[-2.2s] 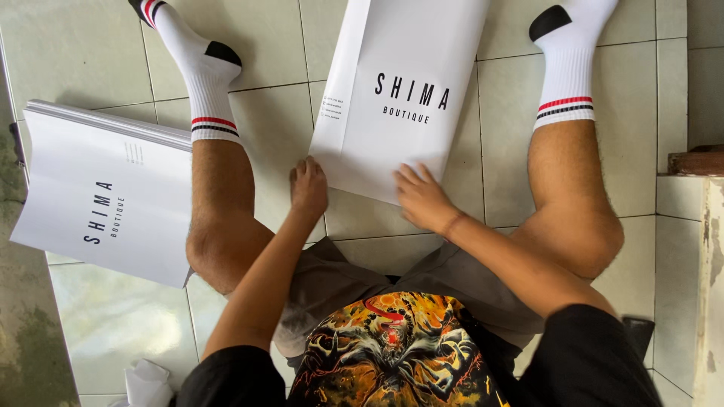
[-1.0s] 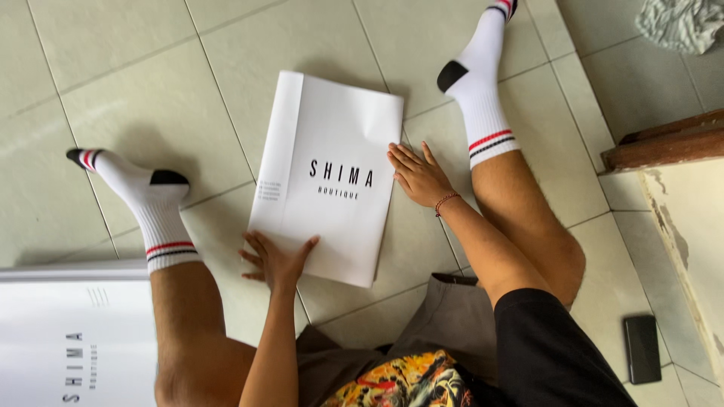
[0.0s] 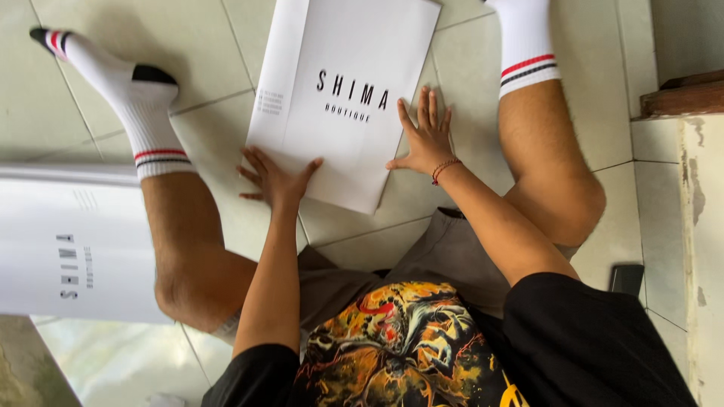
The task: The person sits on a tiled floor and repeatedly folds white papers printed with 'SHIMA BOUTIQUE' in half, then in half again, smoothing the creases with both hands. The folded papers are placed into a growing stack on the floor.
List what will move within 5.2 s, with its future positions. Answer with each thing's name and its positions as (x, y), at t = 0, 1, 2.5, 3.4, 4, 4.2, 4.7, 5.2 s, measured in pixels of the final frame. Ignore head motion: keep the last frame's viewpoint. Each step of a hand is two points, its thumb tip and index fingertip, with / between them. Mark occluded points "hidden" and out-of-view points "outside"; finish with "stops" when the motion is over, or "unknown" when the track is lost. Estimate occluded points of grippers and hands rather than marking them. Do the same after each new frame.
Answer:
white SHIMA BOUTIQUE paper sheet: (339, 96) (379, 109) (374, 109) (374, 120) (390, 116) (393, 117) (391, 121) (386, 123)
left hand: (319, 162)/(249, 150) (342, 235)/(336, 194) (334, 229)/(321, 165) (337, 161)/(313, 151) (335, 167)/(325, 155) (337, 168)/(329, 155) (335, 175)/(330, 163) (330, 172)/(329, 166)
right hand: (383, 170)/(399, 102) (336, 161)/(337, 130) (337, 161)/(339, 131) (383, 137)/(394, 102) (328, 122)/(318, 94) (332, 122)/(321, 94) (322, 101)/(314, 73) (335, 145)/(321, 123)

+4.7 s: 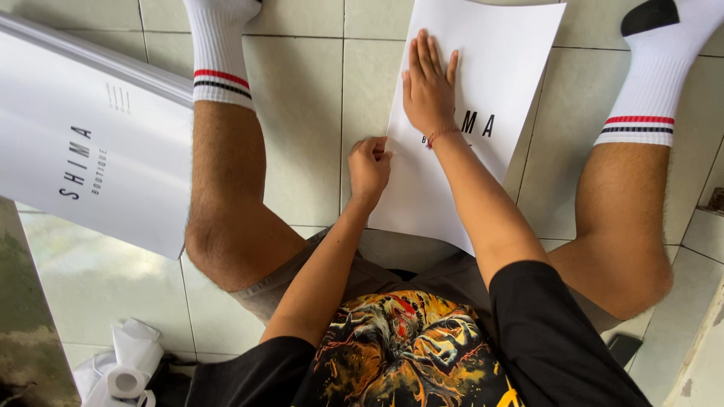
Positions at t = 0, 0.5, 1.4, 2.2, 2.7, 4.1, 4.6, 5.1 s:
white SHIMA BOUTIQUE paper sheet: (466, 119) (465, 120) (440, 110) (439, 108) (440, 112) outside stops
white SHIMA BOUTIQUE paper sheet: (88, 145) (88, 145) (88, 145) (88, 145) (88, 145) (88, 145) (97, 129) (86, 128)
stack of white printed sheets: (88, 138) (88, 138) (88, 138) (88, 138) (88, 138) (88, 138) (88, 138) (106, 117)
left hand: (387, 154)/(387, 139) (382, 148)/(383, 142) (404, 141)/(380, 117) (425, 167)/(420, 130) (421, 166)/(415, 132) (161, 222)/(121, 238) (166, 216)/(172, 221) (154, 195)/(156, 210)
right hand: (406, 72)/(411, 39) (402, 123)/(397, 95) (446, 167)/(456, 139) (485, 26)/outside (427, 194)/(436, 145) (443, 152)/(445, 133) (441, 148)/(438, 130) (436, 153)/(429, 141)

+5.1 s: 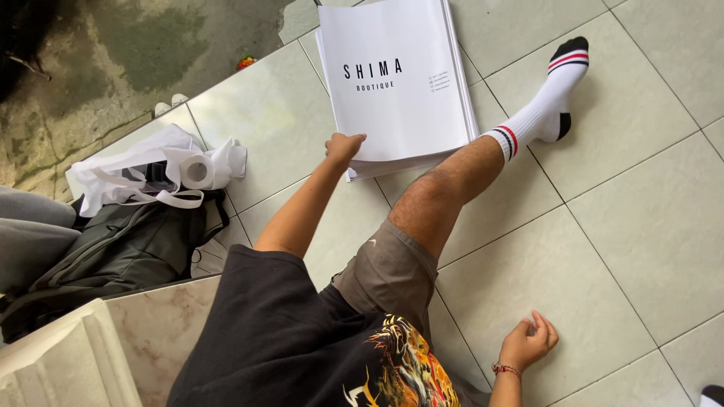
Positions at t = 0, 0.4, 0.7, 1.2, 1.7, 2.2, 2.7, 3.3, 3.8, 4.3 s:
white SHIMA BOUTIQUE paper sheet: (390, 77) (389, 80) (388, 77) (422, 77) (436, 92) (464, 133) (507, 211) (519, 279) (529, 289) (528, 293)
stack of white printed sheets: (395, 83) (392, 89) (390, 85) (410, 86) (407, 87) (388, 66) stops
left hand: (364, 136)/(343, 139) (357, 122)/(337, 129) (358, 123)/(357, 120) (406, 115)/(401, 120) (431, 137)/(424, 151) (468, 181)/(451, 208) (564, 401)/(548, 383) (489, 215)/(479, 192) (487, 224)/(491, 209) (498, 204)/(489, 200)
right hand: (530, 321)/(534, 310) (525, 323)/(528, 313) (526, 321)/(527, 311) (518, 321)/(524, 311) (518, 319)/(523, 310) (529, 302)/(533, 295) (588, 317)/(635, 314) (584, 359)/(594, 370) (587, 373)/(617, 379) (622, 378)/(612, 379)

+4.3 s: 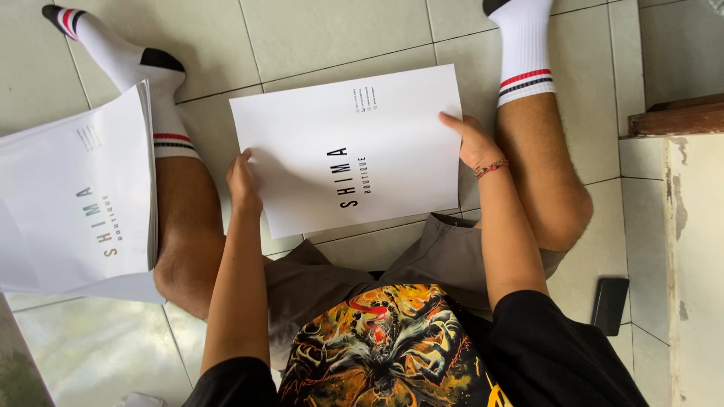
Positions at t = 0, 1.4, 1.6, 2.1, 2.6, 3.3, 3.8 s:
white SHIMA BOUTIQUE paper sheet: (351, 153) (375, 196) (368, 196) (394, 197) (414, 154) (363, 89) (345, 115)
left hand: (248, 153)/(248, 155) (363, 200)/(352, 186) (381, 207)/(368, 175) (416, 188)/(424, 184) (320, 188)/(321, 173) (307, 185)/(293, 169) (284, 164)/(254, 159)
right hand: (436, 112)/(438, 119) (450, 198)/(452, 182) (450, 194)/(451, 186) (480, 174)/(475, 169) (488, 146)/(535, 120) (352, 192)/(345, 185) (364, 158)/(365, 122)

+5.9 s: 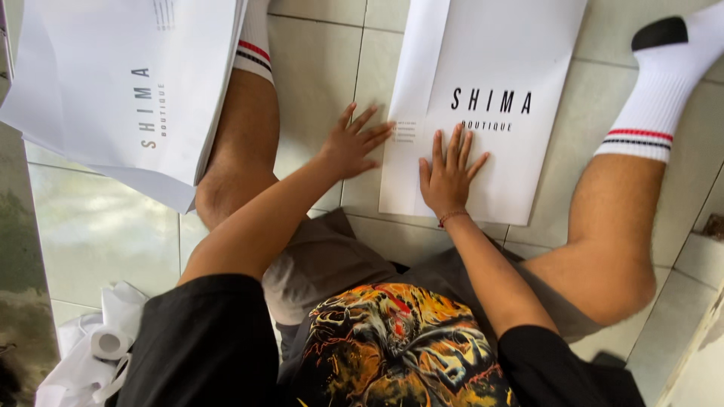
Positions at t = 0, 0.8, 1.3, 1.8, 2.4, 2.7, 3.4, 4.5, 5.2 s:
white SHIMA BOUTIQUE paper sheet: (481, 104) (477, 108) (468, 117) (470, 134) (486, 132) (479, 131) (473, 134) (457, 136) (451, 117)
left hand: (381, 169)/(390, 135) (391, 103)/(402, 53) (385, 208)/(399, 149) (411, 152)/(389, 138) (411, 152)/(400, 136) (405, 153)/(399, 140) (391, 152)/(392, 154) (386, 153)/(391, 135) (432, 184)/(433, 150)
right hand: (421, 161)/(437, 134) (423, 157)/(438, 129) (446, 151)/(463, 127) (502, 166)/(514, 151) (424, 99)/(433, 68) (420, 102)/(427, 71) (435, 43)/(441, 10) (474, 160)/(488, 134) (452, 146)/(466, 114)

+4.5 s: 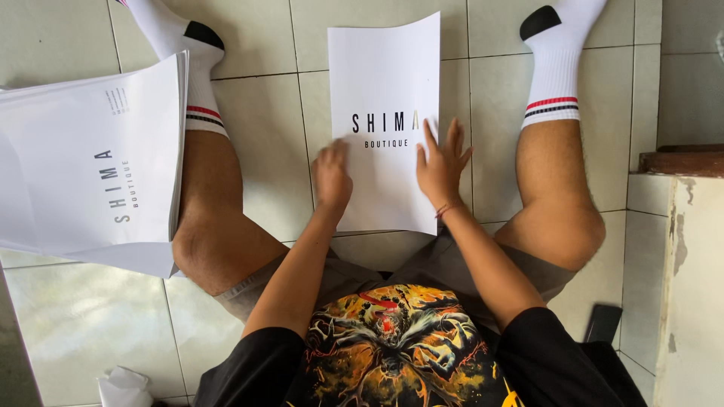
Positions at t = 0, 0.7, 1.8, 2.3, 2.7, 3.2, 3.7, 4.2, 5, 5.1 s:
white SHIMA BOUTIQUE paper sheet: (385, 130) (373, 114) (375, 116) (372, 122) outside outside outside outside hidden hidden
white SHIMA BOUTIQUE paper sheet: (100, 167) (100, 167) (100, 167) (100, 167) (100, 167) (107, 170) (258, 158) (295, 165) (379, 136) (376, 134)
left hand: (339, 168)/(338, 151) (385, 183)/(377, 153) (386, 184)/(377, 154) (383, 183)/(373, 153) (290, 181)/(282, 162) (184, 217)/(184, 223) (310, 229)/(288, 209) (171, 194)/(163, 191) (301, 144)/(288, 135) (300, 144)/(284, 128)
right hand: (414, 152)/(417, 127) (392, 146)/(396, 116) (394, 227)/(393, 170) (396, 204)/(411, 175) (486, 55)/(513, 37) (352, 156)/(346, 144) (349, 131)/(358, 72) (384, 129)/(390, 96) (472, 130)/(480, 123) (461, 135)/(477, 126)

